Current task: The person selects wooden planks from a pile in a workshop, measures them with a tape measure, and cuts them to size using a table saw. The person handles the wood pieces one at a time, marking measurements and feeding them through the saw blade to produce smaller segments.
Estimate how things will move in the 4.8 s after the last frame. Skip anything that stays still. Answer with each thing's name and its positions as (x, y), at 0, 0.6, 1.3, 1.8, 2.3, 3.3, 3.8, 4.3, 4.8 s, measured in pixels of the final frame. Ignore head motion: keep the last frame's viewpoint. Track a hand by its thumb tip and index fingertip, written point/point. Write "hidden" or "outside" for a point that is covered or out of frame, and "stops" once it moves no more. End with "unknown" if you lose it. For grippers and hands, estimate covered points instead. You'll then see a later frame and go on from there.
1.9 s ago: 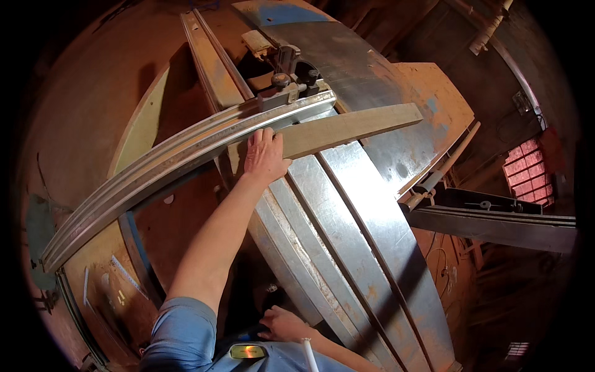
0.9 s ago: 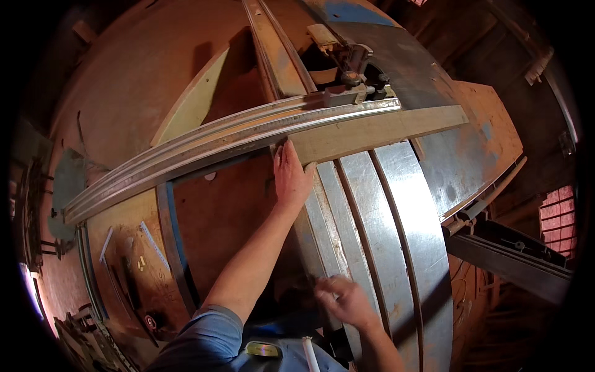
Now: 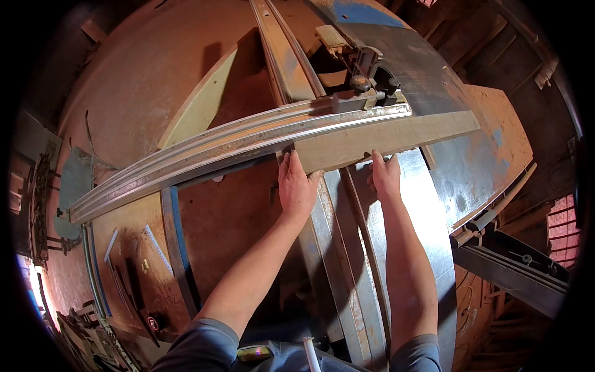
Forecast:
wide wooden plank: (389, 138) (387, 137) (393, 136) (394, 139) (395, 135) (394, 130) (390, 126) (356, 131) (353, 129)
sliding saw table with crosscut fence: (379, 249) (379, 249) (363, 246) (363, 253) (360, 247) (348, 232) (348, 229) (347, 231) (342, 230)
left hand: (319, 173)/(293, 151) (317, 174)/(291, 151) (308, 170)/(296, 119) (291, 179)/(294, 125) (293, 177)/(292, 123) (301, 169)/(296, 122) (302, 164)/(295, 121) (301, 161)/(295, 118) (301, 157)/(296, 115)
right hand: (374, 150)/(378, 159) (373, 147)/(378, 154) (369, 148)/(383, 155) (371, 148)/(380, 154) (371, 148)/(383, 150) (363, 143)/(382, 153) (361, 140)/(379, 150) (360, 136)/(381, 146) (361, 135)/(371, 139)

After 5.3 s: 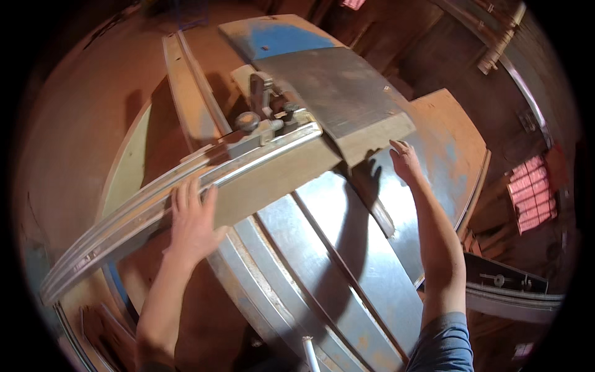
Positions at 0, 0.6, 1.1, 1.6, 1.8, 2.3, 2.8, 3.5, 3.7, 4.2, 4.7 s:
wide wooden plank: (274, 179) (277, 179) (269, 175) (272, 173) (267, 197) (277, 317) (335, 351) (331, 361) (332, 355) outside outside
short wooden plank offcut: (376, 139) (395, 168) (422, 213) (418, 244) (412, 289) (390, 344) (369, 371) outside outside outside outside
sliding saw table with crosscut fence: (321, 274) (316, 278) (315, 283) (321, 284) (361, 303) stops
left hand: (224, 227)/(211, 186) (248, 225)/(234, 189) (241, 215)/(233, 187) (245, 196)/(246, 177) (235, 237)/(234, 219) (265, 352)/(274, 340) outside/(328, 365) outside/(318, 370) outside/(318, 369) outside outside
right hand: (391, 151)/(390, 142) (389, 166)/(390, 159) (404, 222)/(425, 217) (400, 266)/(414, 255) (407, 316)/(403, 298) (394, 363)/(370, 353) outside outside outside outside outside

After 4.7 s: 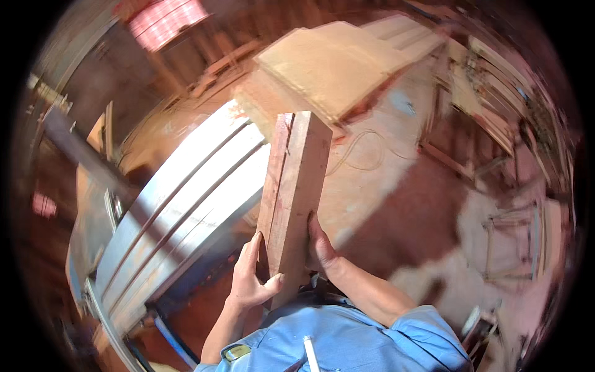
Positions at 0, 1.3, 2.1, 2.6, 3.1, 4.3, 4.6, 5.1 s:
wide wooden plank: (275, 200) (466, 127) (466, 94) (466, 97) hidden hidden hidden hidden
short wooden plank offcut: (301, 200) (467, 131) (469, 98) (461, 94) hidden hidden hidden hidden
left hand: (282, 279)/(259, 234) (473, 124)/(461, 119) (472, 86)/(463, 87) (461, 76)/(456, 75) (506, 151)/(505, 152) (516, 209)/(516, 212) (518, 228)/(516, 231) (521, 253)/(519, 257)
right hand: (314, 211)/(283, 214) (477, 121)/(473, 121) (496, 183)/(490, 187) (493, 167)/(486, 171) (495, 209)/(489, 207) (506, 255)/(501, 254) (506, 267)/(502, 264) (507, 282)/(503, 280)

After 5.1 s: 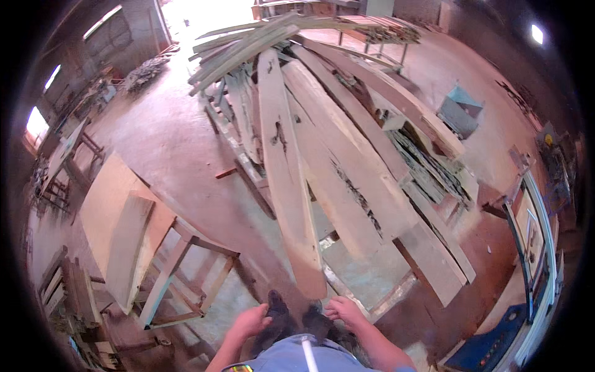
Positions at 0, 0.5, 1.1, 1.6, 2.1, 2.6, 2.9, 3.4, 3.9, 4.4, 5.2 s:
long narrow reddish wood strip: (228, 173) (228, 173) (228, 173) (228, 173) (228, 173) (228, 173) (228, 173) (228, 173) (228, 173) (234, 164) (165, 129)
left hand: (270, 320)/(264, 307) (248, 264)/(245, 260) (236, 233)/(236, 225) (218, 213)/(217, 215) (189, 188)/(188, 192) (182, 173)/(181, 177) (184, 173)/(184, 174) (185, 180)/(183, 181) (182, 177)/(180, 178) (180, 176)/(179, 177) (163, 143)/(165, 149)
right hand: (329, 301)/(326, 302) (334, 297)/(332, 298) (336, 263)/(337, 263) (301, 218)/(303, 223) (265, 152)/(269, 154) (205, 135)/(211, 140) (194, 143)/(199, 148) (209, 168)/(216, 171) (224, 172)/(231, 178) (227, 172)/(230, 178) (170, 133)/(178, 135)

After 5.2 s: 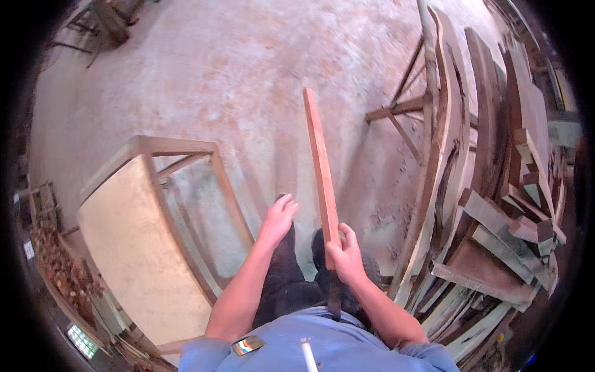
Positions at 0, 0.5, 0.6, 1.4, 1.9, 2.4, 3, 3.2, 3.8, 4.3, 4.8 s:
long narrow reddish wood strip: (322, 177) (251, 201) (245, 211) (301, 260) (358, 218) (390, 220) (480, 308) (482, 316) outside outside outside
left hand: (294, 205)/(289, 197) (279, 229)/(283, 209) (278, 239)/(281, 217) (325, 273)/(318, 250) (369, 243)/(369, 229) (406, 253)/(395, 235) (438, 338)/(442, 330) (435, 369)/(448, 353) (409, 336)/(414, 327) (404, 350)/(410, 341) (394, 369)/(398, 362)
right hand: (328, 245)/(338, 229) (346, 295)/(351, 269) (351, 293)/(357, 271) (386, 300)/(370, 302) (394, 295)/(381, 302) (385, 305)/(372, 312) (383, 342)/(395, 333) (381, 356)/(383, 351) outside outside outside

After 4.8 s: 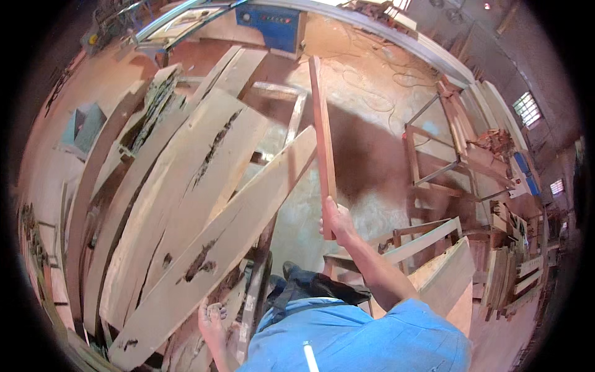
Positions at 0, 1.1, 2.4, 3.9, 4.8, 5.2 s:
long narrow reddish wood strip: (324, 147) (340, 83) (282, 38) (188, 32) (164, 29) (169, 24)
short steel ruler: hidden hidden (175, 26) (175, 26) (171, 28) (169, 15)
left hand: (214, 308)/(206, 299) (269, 155)/(261, 151) (289, 33)/(291, 34) (197, 30)/(197, 34) (180, 26)/(173, 29) (183, 22)/(176, 25)
right hand: (327, 198)/(323, 212) (374, 133)/(380, 126) (341, 53)/(337, 48) (209, 16)/(209, 17) (178, 29)/(179, 31) (177, 16)/(177, 18)

